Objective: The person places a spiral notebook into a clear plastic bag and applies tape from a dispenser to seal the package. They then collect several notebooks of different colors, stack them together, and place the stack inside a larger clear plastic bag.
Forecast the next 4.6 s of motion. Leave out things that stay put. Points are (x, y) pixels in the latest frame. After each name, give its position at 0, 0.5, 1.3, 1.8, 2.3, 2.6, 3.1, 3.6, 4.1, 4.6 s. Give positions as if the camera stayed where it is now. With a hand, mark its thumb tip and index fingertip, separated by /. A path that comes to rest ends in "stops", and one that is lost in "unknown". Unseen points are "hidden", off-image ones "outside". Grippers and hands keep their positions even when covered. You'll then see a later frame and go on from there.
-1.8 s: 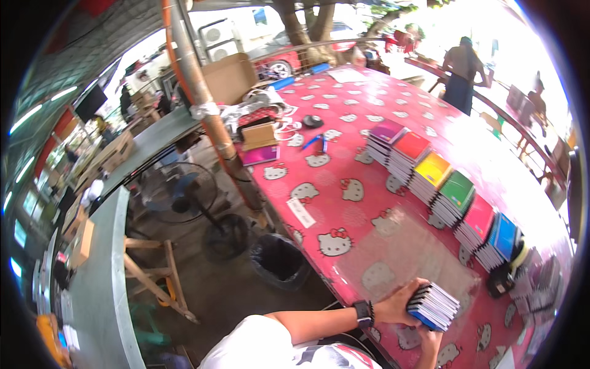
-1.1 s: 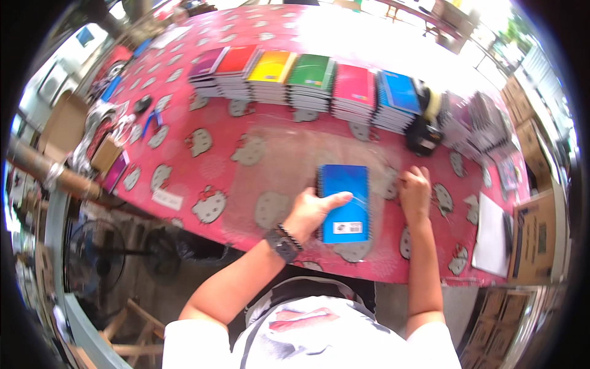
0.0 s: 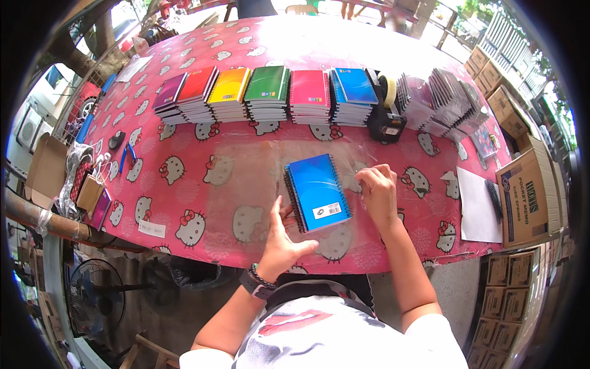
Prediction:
clear plastic bag: (327, 196) (333, 195) (325, 195) (311, 196) (309, 197) (310, 199) (301, 200) stops
left hand: (317, 244)/(280, 196) (310, 232)/(283, 193) (318, 200)/(286, 176) (285, 197)/(281, 182) (293, 201)/(281, 184) (293, 201)/(280, 185) (247, 195)/(232, 177) (288, 185)/(277, 179) (289, 194)/(275, 184) (249, 193)/(216, 174)
right hand: (361, 181)/(359, 177) (379, 213)/(378, 208) (338, 188)/(337, 177) (326, 195)/(332, 169) (333, 196)/(327, 166) (328, 197)/(323, 168) (328, 196)/(323, 167) (290, 199)/(306, 195) (296, 190)/(310, 190) (292, 191)/(318, 197)

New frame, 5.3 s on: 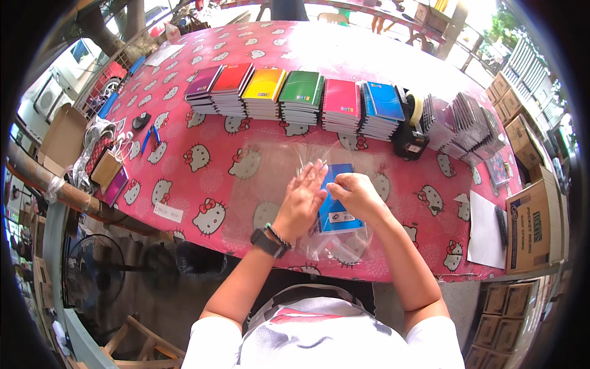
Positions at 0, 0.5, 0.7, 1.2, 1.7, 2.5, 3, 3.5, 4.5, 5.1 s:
stack of spiral notebooks with blue and purple covers: (337, 198) (335, 197) (339, 199) (336, 199) (339, 198) (341, 197) (341, 196) (337, 182) (333, 188) (331, 194)
clear plastic bag: (334, 203) (336, 200) (340, 202) (339, 205) (340, 202) (342, 203) (342, 201) (336, 186) (330, 181) (330, 192)
left hand: (323, 191)/(324, 169) (323, 220)/(313, 182) (324, 218)/(314, 173) (336, 221)/(336, 180) (341, 218)/(337, 177) (344, 222)/(339, 177) (345, 218)/(332, 156) (313, 200)/(307, 158) (286, 189)/(284, 172) (298, 213)/(332, 189)
right hand: (328, 185)/(338, 192) (353, 225)/(332, 207) (350, 227)/(347, 175) (338, 230)/(339, 173) (407, 139)/(424, 124) (398, 162)/(402, 160) (360, 203)/(378, 187) (363, 210)/(372, 160) (351, 219)/(343, 189) (354, 235)/(330, 199)

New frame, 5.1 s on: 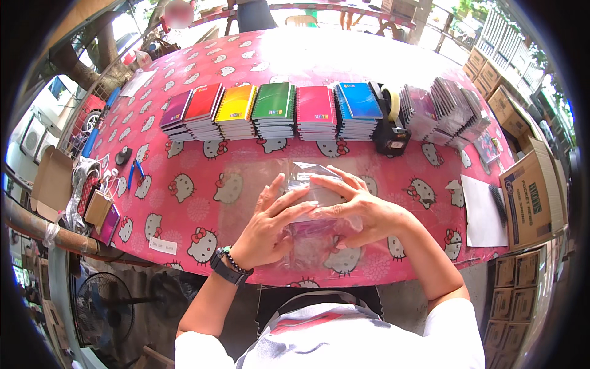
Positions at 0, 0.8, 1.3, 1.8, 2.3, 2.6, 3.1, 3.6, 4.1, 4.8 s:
left hand: (284, 233)/(313, 205) (285, 225)/(315, 208) (281, 223)/(301, 198) (278, 233)/(303, 207) (281, 225)/(311, 207) (285, 223)/(315, 204) (281, 224)/(310, 207) (283, 228)/(311, 204) (290, 224)/(299, 194) (317, 220)/(310, 190)
right hand: (344, 245)/(312, 216) (345, 245)/(309, 211) (330, 212)/(319, 191) (341, 254)/(312, 219) (406, 125)/(404, 123) (399, 121)/(400, 125) (376, 152)/(375, 154) (305, 182)/(319, 182) (357, 200)/(362, 181) (329, 220)/(324, 179)

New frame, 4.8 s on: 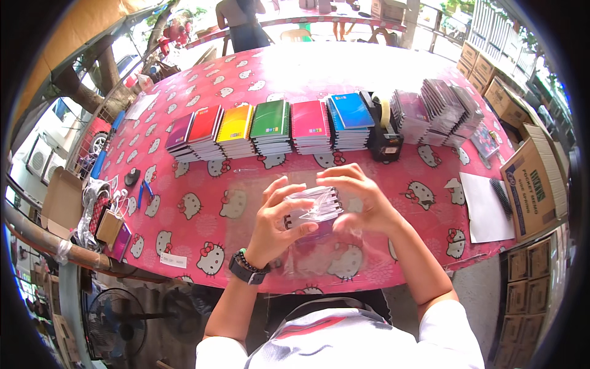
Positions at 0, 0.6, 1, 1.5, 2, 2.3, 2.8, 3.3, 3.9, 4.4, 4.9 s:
stack of spiral notebooks with blue and purple covers: (312, 210) (307, 212) (307, 218) (314, 214) (312, 216) (311, 217) (309, 214) (314, 205) (306, 213) (294, 219) (297, 217)
clear plastic bag: (312, 210) (307, 212) (307, 219) (314, 215) (312, 216) (311, 218) (309, 215) (311, 201) (305, 210) (293, 215) (295, 211)
left hand: (316, 229)/(308, 201) (291, 201)/(257, 173) (325, 241)/(314, 209) (330, 242)/(320, 206) (329, 245)/(320, 207) (327, 246)/(318, 206) (313, 229)/(322, 173) (313, 233)/(270, 185) (312, 238)/(269, 180) (288, 241)/(257, 200) (274, 246)/(279, 220)
right hand: (327, 227)/(319, 189) (305, 200)/(316, 192) (360, 141)/(357, 142) (394, 124)/(396, 130) (349, 148)/(348, 151) (305, 201)/(322, 178) (353, 175)/(356, 175) (329, 221)/(324, 178) (332, 225)/(322, 175) (331, 229)/(327, 197) (328, 239)/(305, 219)

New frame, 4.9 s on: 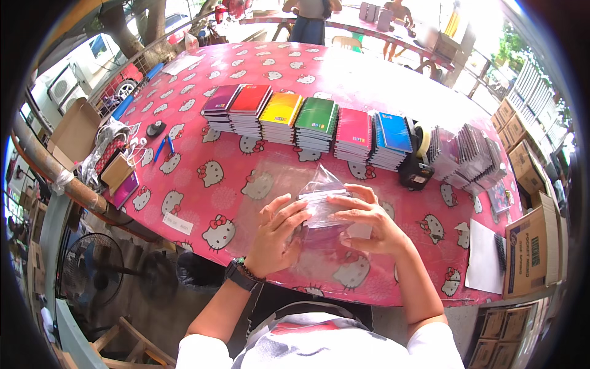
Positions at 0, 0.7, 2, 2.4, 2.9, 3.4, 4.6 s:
left hand: (293, 237)/(307, 213) (289, 242)/(316, 212) (302, 246)/(326, 214) (304, 244)/(324, 205) (326, 232)/(327, 203) (331, 189)/(330, 180) (317, 201)/(324, 186)
right hand: (347, 244)/(332, 219) (353, 253)/(321, 225) (371, 171)/(367, 178) (348, 204)/(375, 192) (360, 182)/(359, 174) (337, 197)/(341, 182) (330, 198)/(325, 189)

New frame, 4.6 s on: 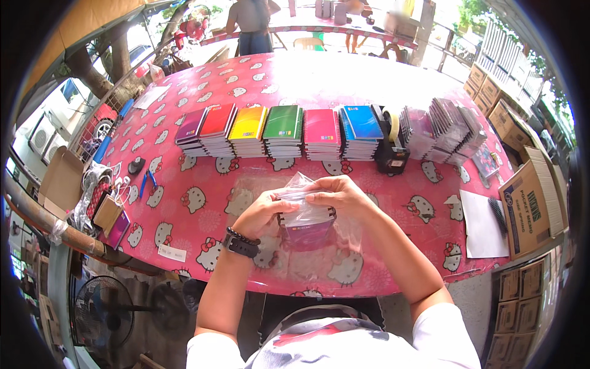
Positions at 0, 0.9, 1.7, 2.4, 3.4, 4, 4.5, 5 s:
stack of spiral notebooks with blue and purple covers: (307, 221) (305, 222) (304, 220) (303, 218) (301, 219) (301, 214) (284, 207) (243, 191)
clear plastic bag: (305, 212) (306, 219) (307, 218) (303, 215) (301, 217) (302, 212) (285, 207) (244, 194)
left hand: (296, 206)/(302, 190) (302, 209)/(291, 186) (169, 234)/(150, 218) (322, 242)/(311, 205) (318, 244)/(310, 205) (307, 236)/(280, 190) (274, 206)/(258, 189) (234, 190)/(233, 188)
right hand: (309, 201)/(304, 193) (309, 209)/(317, 195) (316, 190)/(318, 188) (391, 145)/(390, 143) (306, 181)/(322, 181) (326, 190)/(328, 187) (315, 212)/(310, 199) (305, 224)/(309, 199)

